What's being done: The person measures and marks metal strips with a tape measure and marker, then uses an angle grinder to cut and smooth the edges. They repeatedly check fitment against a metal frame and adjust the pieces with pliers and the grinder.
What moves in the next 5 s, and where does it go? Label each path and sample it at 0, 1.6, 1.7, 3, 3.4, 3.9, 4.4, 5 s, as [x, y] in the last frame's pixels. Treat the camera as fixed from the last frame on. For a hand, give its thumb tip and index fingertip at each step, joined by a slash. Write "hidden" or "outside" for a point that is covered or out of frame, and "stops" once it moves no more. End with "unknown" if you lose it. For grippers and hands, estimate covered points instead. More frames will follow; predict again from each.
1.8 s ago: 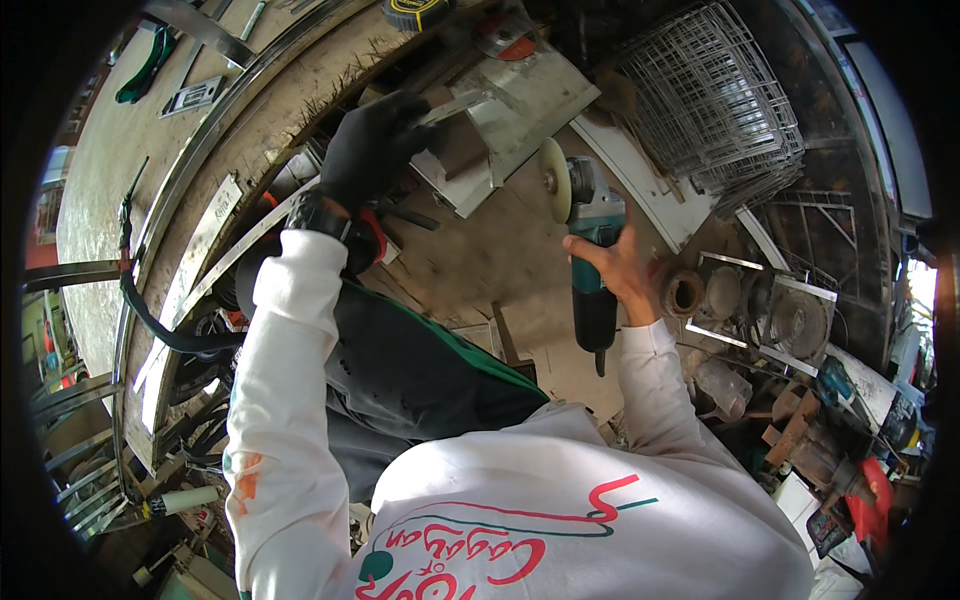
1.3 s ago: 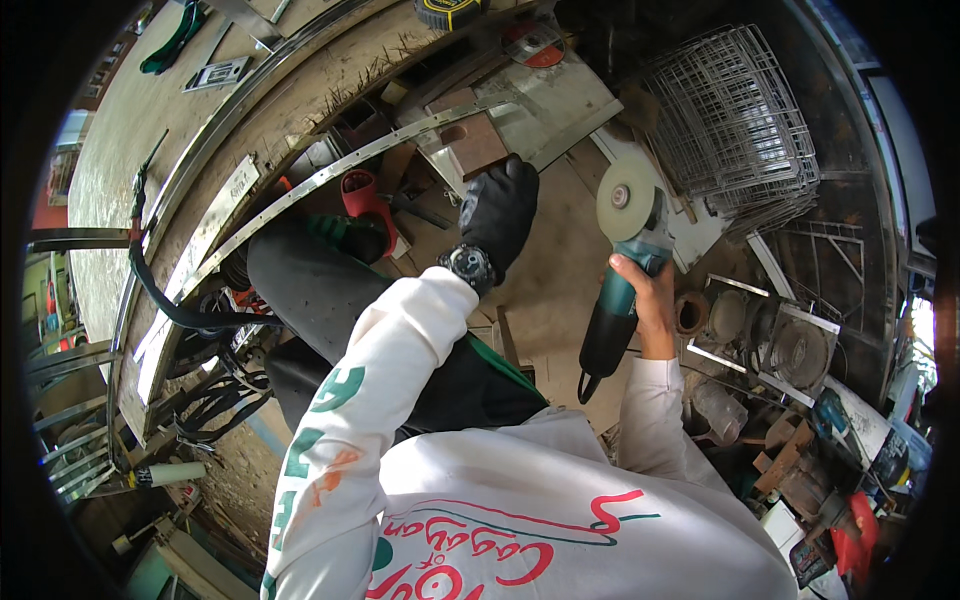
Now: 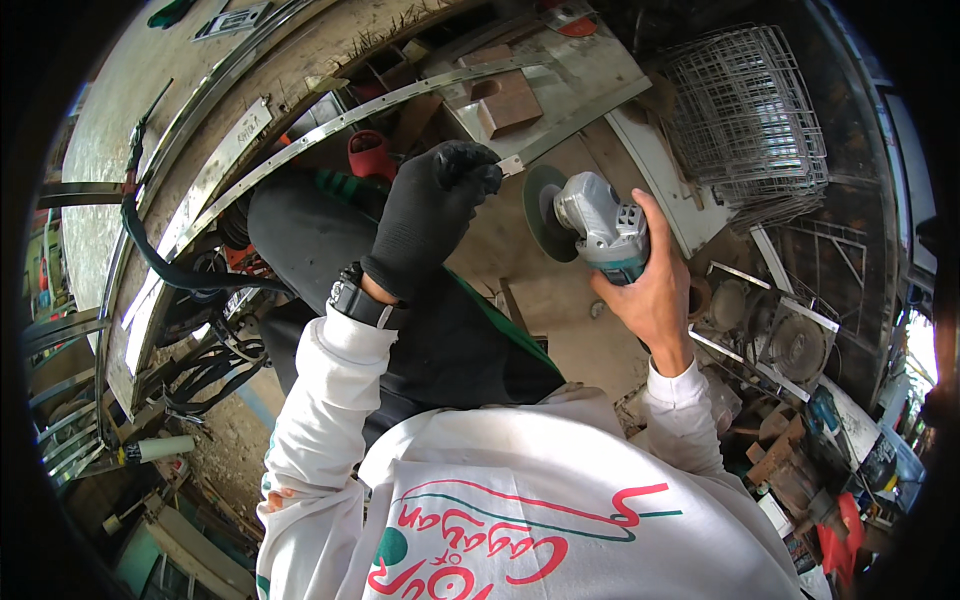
teal angle grinder: [607, 240] [629, 104] [623, 97] [610, 58] [614, 57] [602, 46] stops
small steel hinge piece: [509, 165] [596, 188] [592, 174] [496, 167] [358, 178] [317, 211] [277, 277] [251, 312]
left hand: [488, 171]/[496, 165] [576, 207]/[587, 203] [580, 185]/[589, 183] [482, 177]/[489, 164] [345, 204]/[350, 179] [316, 241]/[312, 226] [314, 330]/[288, 297] [252, 357]/[256, 325]
right hand: [600, 267]/[641, 188] [652, 86]/[610, 80] [649, 74]/[604, 69] [594, 58]/[611, 79] [604, 73]/[637, 89] [452, 162]/[455, 157] [271, 315]/[277, 281] [276, 320]/[279, 293]

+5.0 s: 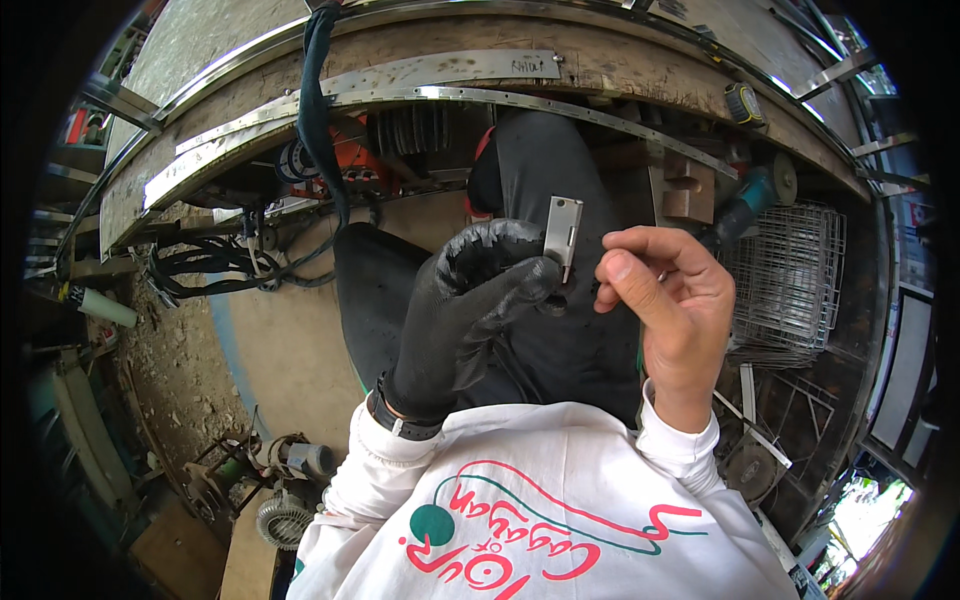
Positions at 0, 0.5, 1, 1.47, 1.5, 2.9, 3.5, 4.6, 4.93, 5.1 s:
small steel hinge piece: [562, 235] [588, 240] [584, 257] [508, 178] [494, 163] [344, 45] [471, 67] stops
red-handled TIG welding torch: outside outside outside outside outside outside [637, 106] [558, 96] stops
left hand: [531, 279]/[535, 248] [553, 288]/[550, 247] [547, 308]/[544, 253] [486, 210]/[483, 171] [472, 196]/[470, 158] [332, 73]/[333, 59] [448, 71]/[451, 56] stops
right hand: [608, 264]/[610, 243] [582, 271]/[589, 240] [571, 286]/[586, 250] [647, 207]/[648, 200] [660, 194]/[662, 185] outside [643, 105]/[663, 85] [548, 118]/[574, 80] [556, 118]/[584, 84] [559, 115]/[586, 88]

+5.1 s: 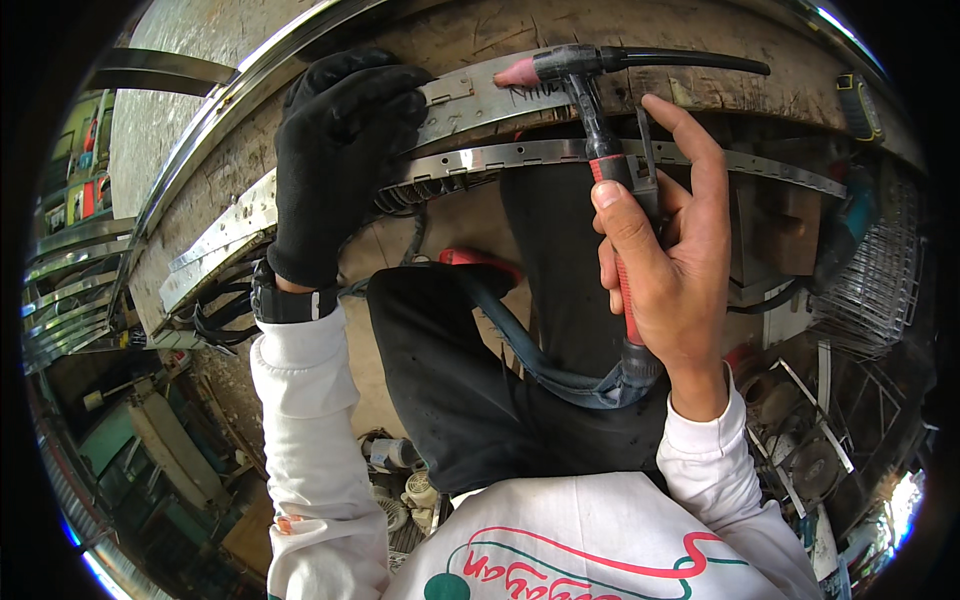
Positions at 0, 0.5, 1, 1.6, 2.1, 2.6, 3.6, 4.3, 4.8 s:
small steel hinge piece: [449, 91] [410, 92] [393, 74] [269, 186] [216, 366] [311, 370] [322, 366] [281, 323] [297, 322]
red-handled TIG welding torch: [610, 177] [624, 166] [637, 157] outside [53, 241] [53, 241] [53, 241] [53, 241] [474, 292]
left hand: [408, 105]/[409, 79] [376, 119]/[379, 89] [357, 108]/[366, 77] [278, 267]/[279, 211] [309, 392]/[228, 411] [363, 427]/[270, 373] [327, 399]/[298, 378] [289, 341]/[278, 336] [324, 368]/[329, 360]
right hand: [603, 188]/[644, 109] [608, 189]/[643, 115] [635, 174]/[665, 114] outside [245, 464]/[248, 376] [338, 459]/[352, 402] [628, 357]/[626, 344] [461, 298]/[474, 281] [531, 277]/[541, 267]

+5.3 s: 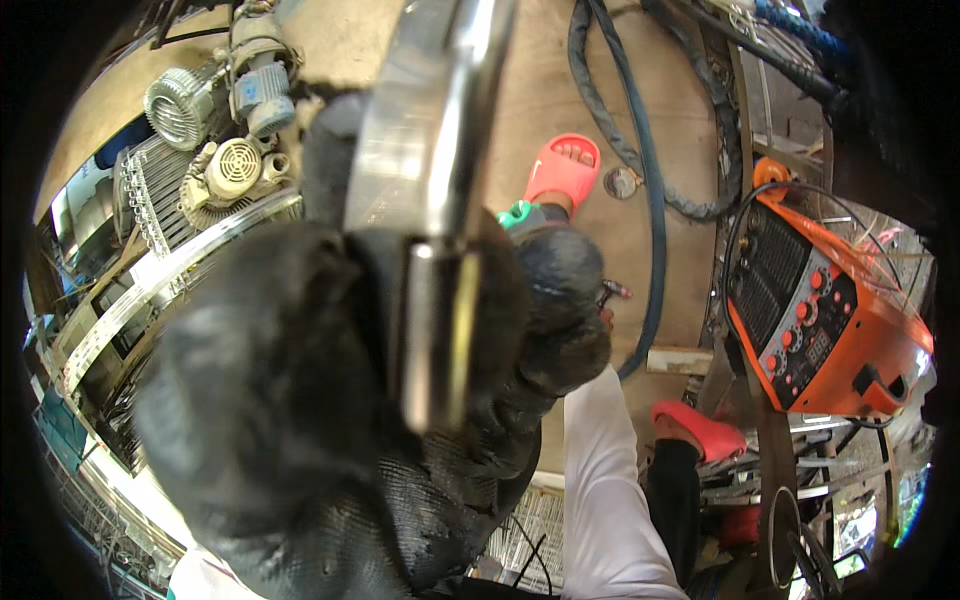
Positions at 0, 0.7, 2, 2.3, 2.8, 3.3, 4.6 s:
small steel hinge piece: [427, 150] hidden [396, 547] [396, 584] outside outside outside
red-handled TIG welding torch: [606, 304] [576, 305] hidden hidden hidden hidden hidden
left hand: [434, 333]/[459, 292] [403, 319]/[425, 296] [381, 529]/[404, 544] [367, 572]/[378, 574] outside outside outside

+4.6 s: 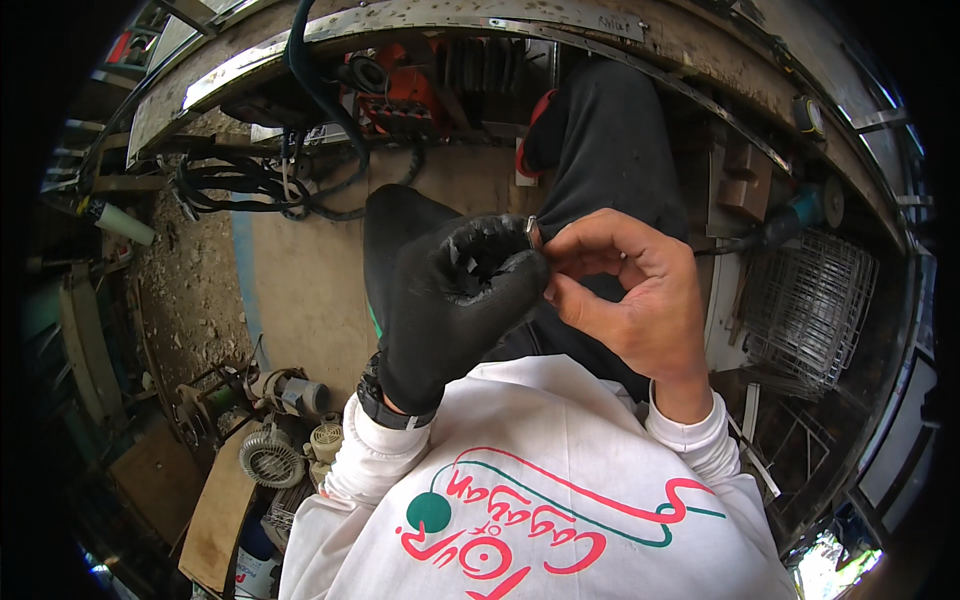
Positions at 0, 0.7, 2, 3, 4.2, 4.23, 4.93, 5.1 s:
small steel hinge piece: [534, 234] [532, 234] [500, 120] [468, 97] [469, 148] [483, 139] [564, 191] [574, 185]
thin metal rod: hidden hidden hidden [560, 165] [537, 192] [548, 185] [619, 160] [627, 157]
left hand: [531, 265]/[530, 233] [527, 265]/[525, 236] [461, 106]/[506, 112] [397, 102]/[451, 79] [458, 179]/[475, 152] [459, 178]/[477, 155] [538, 200]/[540, 178] [543, 198]/[545, 171]
right hand: [547, 284]/[546, 250] [542, 284]/[545, 256] [682, 25]/[681, 20] [611, 166]/[604, 149] [584, 194]/[559, 234] [593, 190]/[569, 231] [589, 187]/[575, 184] [593, 184]/[583, 186]

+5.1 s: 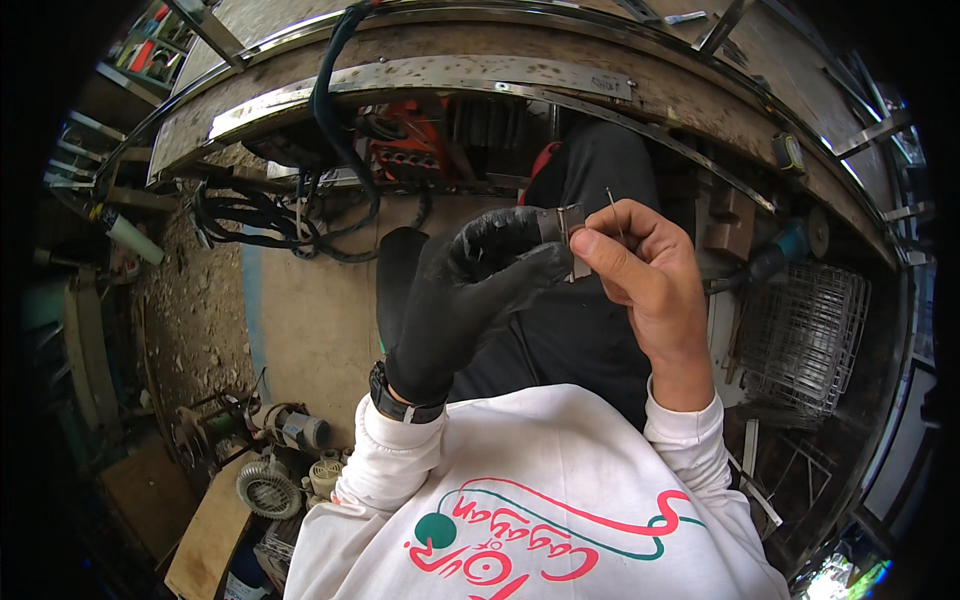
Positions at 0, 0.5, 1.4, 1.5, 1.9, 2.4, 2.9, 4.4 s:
teal angle grinder: [787, 246] [787, 246] [782, 247] [784, 249] [814, 325] [793, 361] [744, 376] [741, 371]
small steel hinge piece: [567, 240] [557, 189] [661, 135] [670, 135] [657, 166] [735, 228] [733, 225] [731, 254]
thin metal rod: [615, 211] [692, 88] [710, 94] stops
left hand: [541, 251]/[543, 228] [544, 195]/[550, 177] [654, 136]/[654, 139] [656, 135]/[658, 141] [649, 167]/[652, 169] [734, 233]/[735, 234] [740, 237]/[712, 228] [733, 243]/[735, 236]
right hand: [582, 239]/[574, 240] [725, 95]/[743, 85] [776, 233]/[769, 250] [778, 234]/[771, 248] [831, 334]/[807, 290] [819, 379]/[798, 325] [780, 396]/[761, 338] [762, 348]/[770, 346]

